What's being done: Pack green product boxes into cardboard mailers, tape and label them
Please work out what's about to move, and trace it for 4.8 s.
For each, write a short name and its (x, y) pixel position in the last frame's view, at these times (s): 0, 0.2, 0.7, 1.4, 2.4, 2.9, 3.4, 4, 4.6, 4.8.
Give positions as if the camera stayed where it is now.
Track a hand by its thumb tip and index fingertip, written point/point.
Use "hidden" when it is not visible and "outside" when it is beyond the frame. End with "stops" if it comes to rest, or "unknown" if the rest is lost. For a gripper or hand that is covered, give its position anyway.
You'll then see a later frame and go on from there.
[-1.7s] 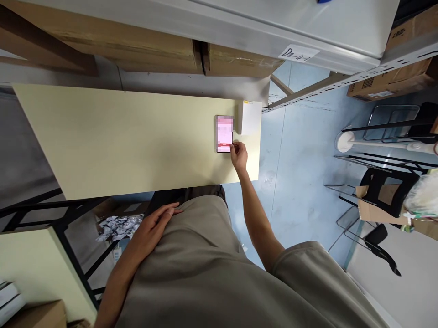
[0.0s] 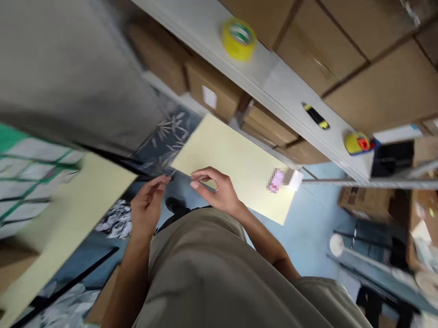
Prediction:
green product box with pink picture: hidden outside outside outside (209, 161) (221, 163) (214, 159) (218, 154) (223, 156) (222, 157)
left hand: (165, 184)/(167, 177) (17, 219)/(44, 202) outside outside (197, 175)/(195, 163) (206, 166)/(205, 169) (218, 125)/(212, 126) (218, 132)/(211, 127) (209, 133)/(213, 130) (216, 137)/(217, 134)
right hand: (191, 184)/(188, 178) (25, 230)/(28, 223) outside outside (224, 155)/(233, 140) (235, 169)/(235, 152) (216, 173)/(218, 159) (229, 163)/(222, 159) (231, 174)/(216, 170) (232, 173)/(215, 170)

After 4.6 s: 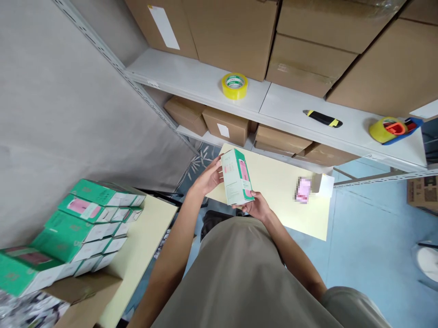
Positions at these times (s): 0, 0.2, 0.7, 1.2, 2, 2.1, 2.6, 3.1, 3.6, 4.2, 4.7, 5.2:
green product box with pink picture: (237, 177) (236, 178) (236, 175) (239, 174) (233, 168) (233, 166) (229, 160) stops
small cardboard mailer with white and blue label: outside outside outside outside outside outside outside outside outside outside (159, 253) (256, 193)
left hand: (221, 161)/(226, 156) (228, 163)/(230, 159) (236, 160)/(225, 148) (231, 162)/(227, 153) (223, 184)/(220, 180) (218, 188)/(216, 184) (138, 277)/(149, 269) outside outside unknown
right hand: (247, 191)/(235, 190) (248, 190)/(235, 190) (236, 192)/(244, 173) (245, 191)/(242, 177) (230, 177)/(238, 170) (229, 173)/(237, 168) (215, 166)/(218, 168) (149, 233)/(160, 226) outside/(80, 309) outside (198, 251)/(211, 230) (265, 207)/(270, 197)

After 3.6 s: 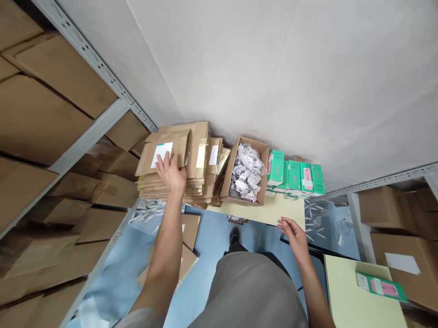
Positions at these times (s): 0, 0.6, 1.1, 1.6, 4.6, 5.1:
small cardboard mailer with white and blue label: (163, 153) (234, 147) (372, 299) outside outside outside
left hand: (183, 169)/(179, 154) (218, 161)/(214, 153) (360, 265)/(350, 255) outside outside/(380, 323) outside/(371, 321)
right hand: (284, 221)/(281, 219) (292, 215)/(290, 207) outside outside outside outside

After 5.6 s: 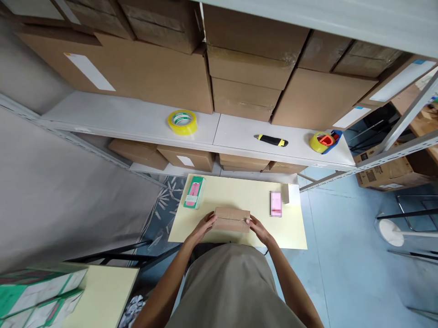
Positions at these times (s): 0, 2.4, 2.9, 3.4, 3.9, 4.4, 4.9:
blue and orange tape dispenser: (325, 141) (232, 210) (245, 222) (234, 236) (235, 235) (247, 228) (239, 221)
right hand: (246, 221)/(243, 214) (239, 234)/(236, 218) (243, 228)/(240, 232) (234, 244)/(237, 240) (234, 238)/(240, 239) (241, 227)/(251, 232) (232, 223)/(237, 221)

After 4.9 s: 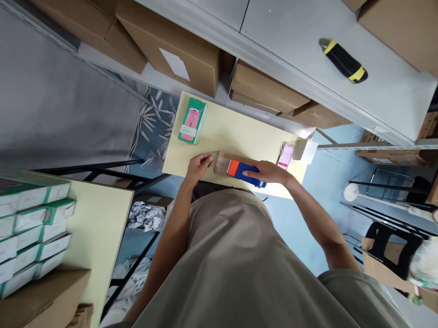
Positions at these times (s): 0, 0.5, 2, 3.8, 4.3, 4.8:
small cardboard mailer with white and blue label: (233, 164) (242, 168) (261, 172) (238, 164) (239, 169) (238, 169)
blue and orange tape dispenser: (247, 172) (245, 173) (270, 170) (275, 180) stops
left hand: (215, 156)/(213, 159) (227, 179)/(224, 149) (230, 176)/(233, 148) (210, 159)/(211, 147) (211, 156)/(209, 162) (208, 163)/(216, 160)
right hand: (242, 174)/(244, 170) (241, 175)/(245, 173) (258, 174)/(264, 176) (250, 163)/(246, 164) (251, 166)/(248, 171) (250, 161)/(247, 154)

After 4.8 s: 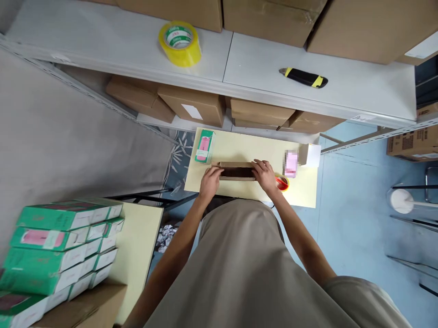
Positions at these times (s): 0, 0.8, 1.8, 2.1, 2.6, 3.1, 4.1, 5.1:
green product box with pink picture: (204, 146) (204, 146) (239, 170) (239, 171) (215, 138) (207, 150) (210, 155) (210, 155)
small cardboard mailer with white and blue label: (237, 171) (238, 167) (239, 174) (239, 174) (239, 174) (245, 168) (347, 181) hidden
left hand: (218, 175)/(224, 172) (216, 167)/(217, 166) (222, 176)/(230, 164) (223, 177)/(231, 164) (209, 158)/(203, 143) (206, 162)/(201, 159) (247, 187)/(247, 184) outside
right hand: (254, 169)/(251, 164) (254, 156)/(254, 154) (254, 180)/(254, 162) (250, 182)/(250, 165) (249, 173)/(256, 166) (255, 173)/(255, 179) (334, 193)/(329, 195) outside

